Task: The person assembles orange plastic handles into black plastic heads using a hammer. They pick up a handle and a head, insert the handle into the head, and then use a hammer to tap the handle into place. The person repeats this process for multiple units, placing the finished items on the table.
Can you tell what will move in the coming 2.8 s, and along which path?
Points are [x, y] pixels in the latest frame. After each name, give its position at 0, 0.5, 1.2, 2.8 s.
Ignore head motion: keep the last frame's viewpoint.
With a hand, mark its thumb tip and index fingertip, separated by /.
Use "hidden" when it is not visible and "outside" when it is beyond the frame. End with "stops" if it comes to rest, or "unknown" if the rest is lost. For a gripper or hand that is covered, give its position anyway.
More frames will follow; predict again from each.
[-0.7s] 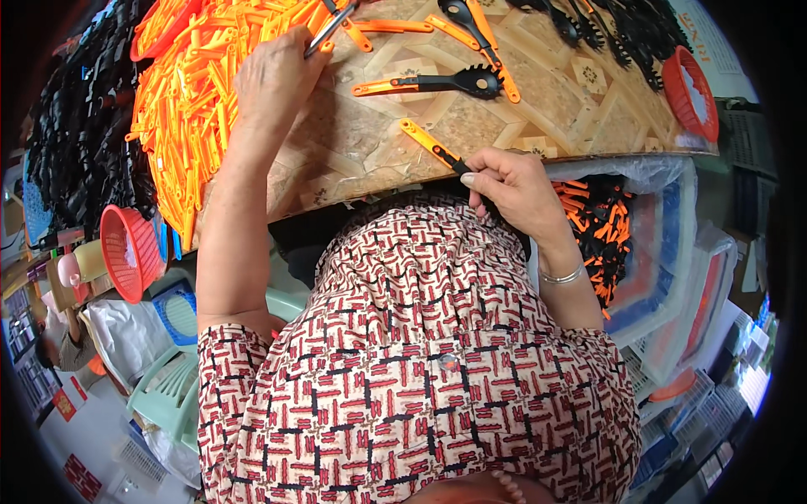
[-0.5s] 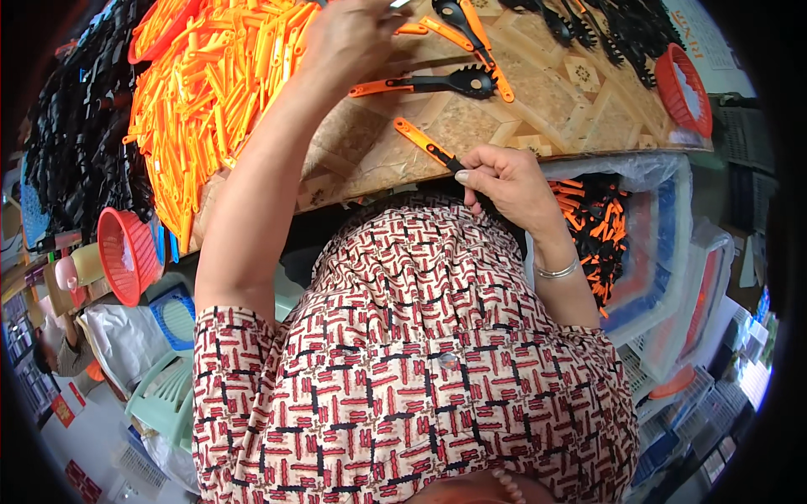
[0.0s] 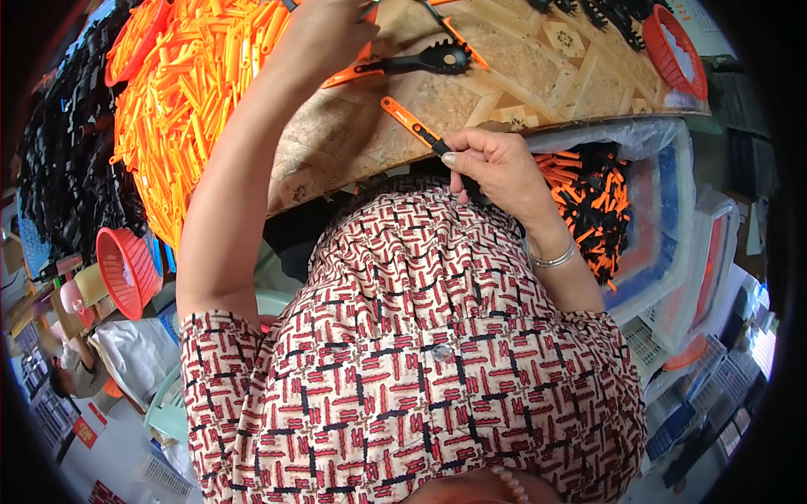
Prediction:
small hammer with metal shaft: [369, 6] [391, 75] [377, 82] [335, 18]
black utensil with orange handle: [431, 139] [441, 160] [441, 155] hidden
orange plastic handle cover: [364, 52] [415, 130] [413, 128] hidden
left hand: [373, 21]/outside [417, 125]/[409, 110] [375, 141]/[376, 112] [323, 46]/[318, 30]
right hand: [445, 155]/[439, 158] [444, 165]/[432, 169] [441, 153]/[442, 178] [420, 82]/[415, 66]

